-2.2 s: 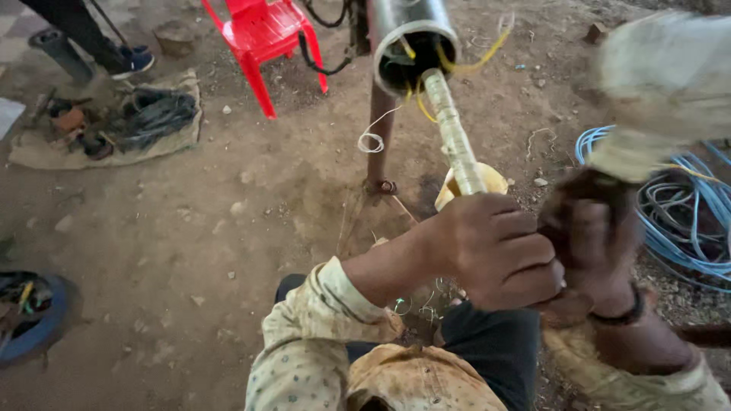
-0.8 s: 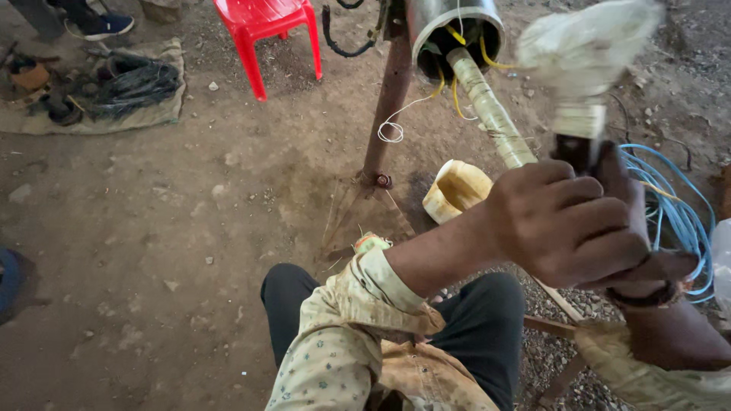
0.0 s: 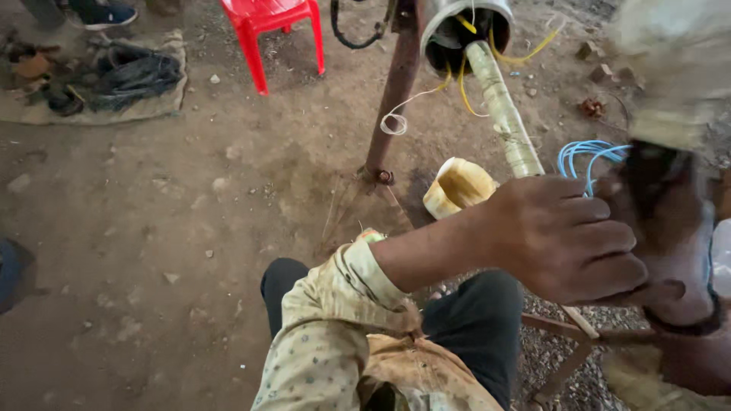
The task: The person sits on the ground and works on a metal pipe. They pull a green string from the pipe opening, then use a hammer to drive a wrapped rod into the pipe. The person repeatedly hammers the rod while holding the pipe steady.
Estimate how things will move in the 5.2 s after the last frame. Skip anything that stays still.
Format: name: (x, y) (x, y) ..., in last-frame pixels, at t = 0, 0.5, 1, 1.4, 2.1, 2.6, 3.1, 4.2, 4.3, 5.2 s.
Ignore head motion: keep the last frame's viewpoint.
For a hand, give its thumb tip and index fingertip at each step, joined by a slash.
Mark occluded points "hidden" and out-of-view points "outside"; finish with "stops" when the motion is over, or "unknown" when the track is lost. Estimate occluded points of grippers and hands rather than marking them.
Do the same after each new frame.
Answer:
white tape-wrapped hammer: (674, 97) (720, 129) (530, 102) (711, 157) (490, 118) (549, 198) (550, 218) (526, 60) (512, 50) (474, 140)
white tape-wrapped rod: (516, 143) (512, 138) (503, 142) (504, 149) (469, 159) (476, 244) (495, 283) (471, 193) (462, 171) (457, 165)
steel pipe with yellow wires: (466, 27) (466, 27) (466, 27) (466, 27) (466, 27) (466, 27) (437, 27) (492, 25) stops
left hand: (640, 277)/(608, 261) (661, 264)/(621, 238) (632, 264)/(588, 252) (621, 281)/(592, 262) (565, 283)/(536, 267) (500, 397)/(490, 378) (401, 46)/(386, 62) (488, 248)/(494, 242) (520, 282)/(507, 274) (497, 279)/(491, 269)
right hand: (629, 179)/(625, 198) (643, 177)/(631, 205) (626, 156)/(595, 195) (630, 197)/(641, 191) (554, 193)/(542, 199) (487, 269)/(490, 224) (498, 281)/(499, 243) (464, 160)/(468, 119) (470, 149)/(471, 114) (528, 194)/(504, 186)

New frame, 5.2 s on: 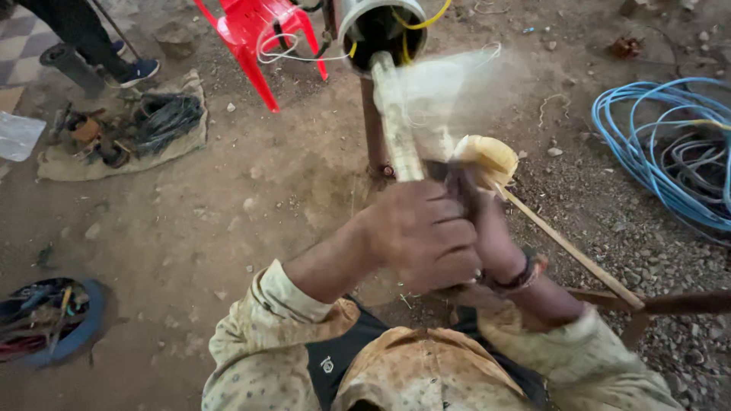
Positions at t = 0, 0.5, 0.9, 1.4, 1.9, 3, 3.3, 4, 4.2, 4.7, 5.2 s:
white tape-wrapped hammer: (440, 120) (469, 162) (488, 211) (483, 234) (473, 241) (542, 215) (558, 110) (494, 101) (490, 114) (554, 105) (547, 96)
white tape-wrapped rod: (404, 154) (401, 188) (446, 257) (464, 294) (463, 299) (439, 249) (446, 203) (431, 118) (429, 119) (420, 122) (425, 116)
steel pipe with yellow wires: (383, 27) (383, 27) (383, 27) (382, 54) (381, 71) (363, 38) stops
left hand: (468, 267)/(456, 258) (463, 328)/(436, 297) (450, 323)/(454, 311) unknown
right hand: (507, 167)/(482, 162) (439, 217)/(437, 202) (455, 280)/(466, 237) (459, 294)/(460, 257) (458, 303)/(460, 267) (457, 264)/(459, 225) (464, 203)/(448, 173) (533, 136)/(524, 113) (510, 131)/(497, 115) (530, 145)/(514, 131) (544, 145)/(527, 135)

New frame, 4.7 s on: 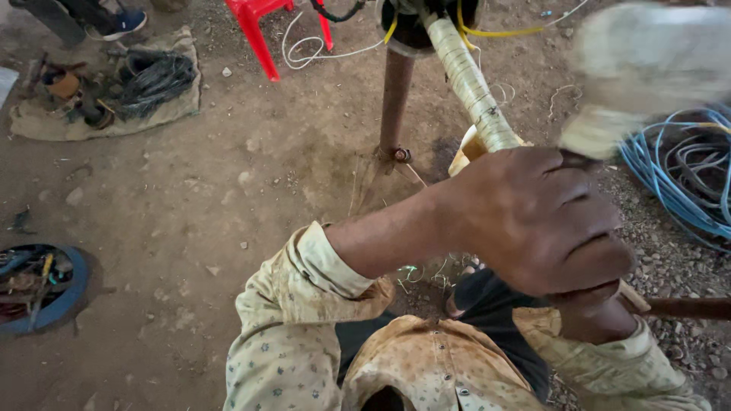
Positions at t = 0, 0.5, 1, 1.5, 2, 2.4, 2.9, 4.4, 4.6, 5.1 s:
white tape-wrapped hammer: (617, 112) (610, 101) (533, 95) (718, 137) (656, 90) (537, 105) (511, 136) (484, 240) (486, 246) (482, 255)
white tape-wrapped rod: (489, 123) (494, 118) (490, 120) (481, 118) (463, 120) (458, 130) (454, 151) (483, 308) (485, 318) (482, 323)
left hand: (619, 272)/(583, 244) (635, 270)/(595, 239) (642, 260)/(605, 239) (609, 265)/(571, 244) (568, 265)/(536, 247) (557, 272)/(536, 256) (549, 296)/(540, 276) (408, 70)/(402, 43) (398, 95)/(376, 76) (390, 35)/(383, 27)
right hand: (586, 153)/(565, 135) (601, 154)/(579, 140) (584, 157)/(563, 153) (654, 189)/(653, 171) (575, 189)/(582, 171) (522, 176)/(525, 146) (526, 177)/(491, 177) (471, 294)/(469, 267) (476, 299)/(475, 275) (476, 307)/(475, 279)

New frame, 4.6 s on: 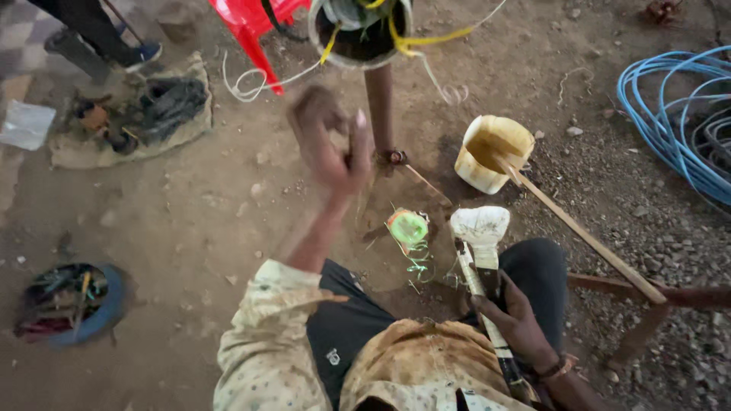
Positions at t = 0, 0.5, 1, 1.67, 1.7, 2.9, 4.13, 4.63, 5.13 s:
white tape-wrapped hammer: (484, 244) (483, 253) (485, 233) (547, 204) (549, 205) (649, 53) (595, 135) (608, 199) (552, 96)
white tape-wrapped rod: (487, 317) (486, 322) (471, 280) (499, 264) (500, 265) (480, 124) (480, 210) (509, 254) (477, 222)
steel pipe with yellow wires: (361, 23) (361, 23) (417, 34) (419, 24) (419, 25) (389, 23) (389, 23) (396, 22) outside
left hand: (358, 110)/(333, 94) (352, 51)/(344, 44) (397, 30)/(392, 17) (386, 61)/(354, 5) (388, 59)/(357, 4) (619, 224)/(591, 225) (545, 393)/(547, 347) (361, 33)/outside unknown
right hand: (476, 299)/(475, 275) (479, 307)/(478, 278) (473, 297)/(468, 256) (499, 274)/(496, 240) (500, 275)/(496, 246) (605, 148)/(579, 138) (509, 217)/(511, 163) (521, 272)/(513, 224) (468, 204)/(461, 153)

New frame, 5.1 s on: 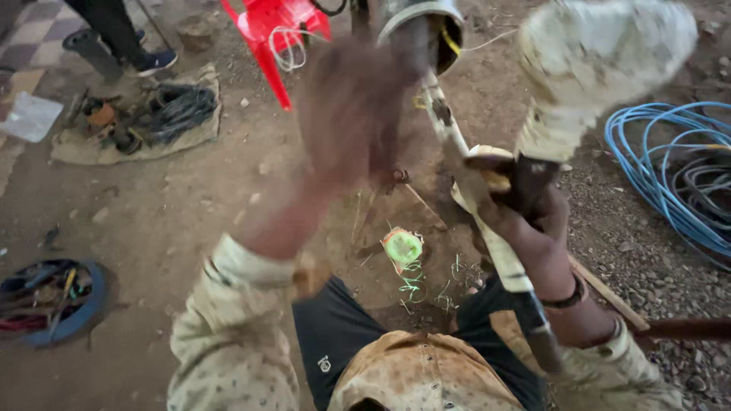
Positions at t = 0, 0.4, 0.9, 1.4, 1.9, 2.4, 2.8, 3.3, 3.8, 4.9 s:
white tape-wrapped hammer: (565, 108) (531, 27) (679, 58) (704, 80) (685, 68) (602, 122) (579, 191) (571, 216) (545, 190) (596, 172)
white tape-wrapped rod: (489, 223) (465, 137) (460, 122) (460, 132) (460, 128) (489, 189) (500, 241) (502, 258) (482, 253) (482, 210)
steel pipe with yellow wires: (420, 27) (420, 27) (420, 27) (420, 27) (420, 27) (420, 27) (420, 27) (420, 27) (416, 13) (415, 45)
right hand: (482, 204)/(477, 158) (504, 131)/(502, 95) (604, 154)/(623, 95) (605, 169)/(631, 103) (612, 168)/(645, 101) (524, 210)/(538, 162) (510, 257)/(518, 217) (506, 277)/(511, 237) (489, 264)/(487, 218) (512, 225)/(521, 183)

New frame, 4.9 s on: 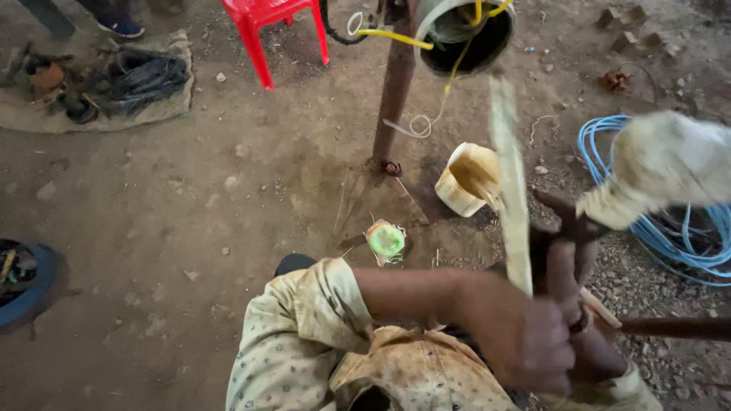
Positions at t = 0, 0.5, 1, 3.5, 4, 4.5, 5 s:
white tape-wrapped hammer: (634, 188) (648, 228) outside hidden hidden hidden hidden
white tape-wrapped rod: (514, 217) (584, 287) hidden hidden hidden hidden hidden
left hand: (556, 372)/(545, 357) (481, 321)/(505, 320) (416, 303)/(415, 297) (464, 78)/(476, 43) (420, 66)/(427, 46) (420, 65)/(427, 49) (502, 60)/(518, 3)
right hand: (545, 234)/(553, 192) (585, 299)/(599, 258) outside (481, 234)/(482, 219) (462, 106)/(474, 80) (483, 104)/(481, 88) outside

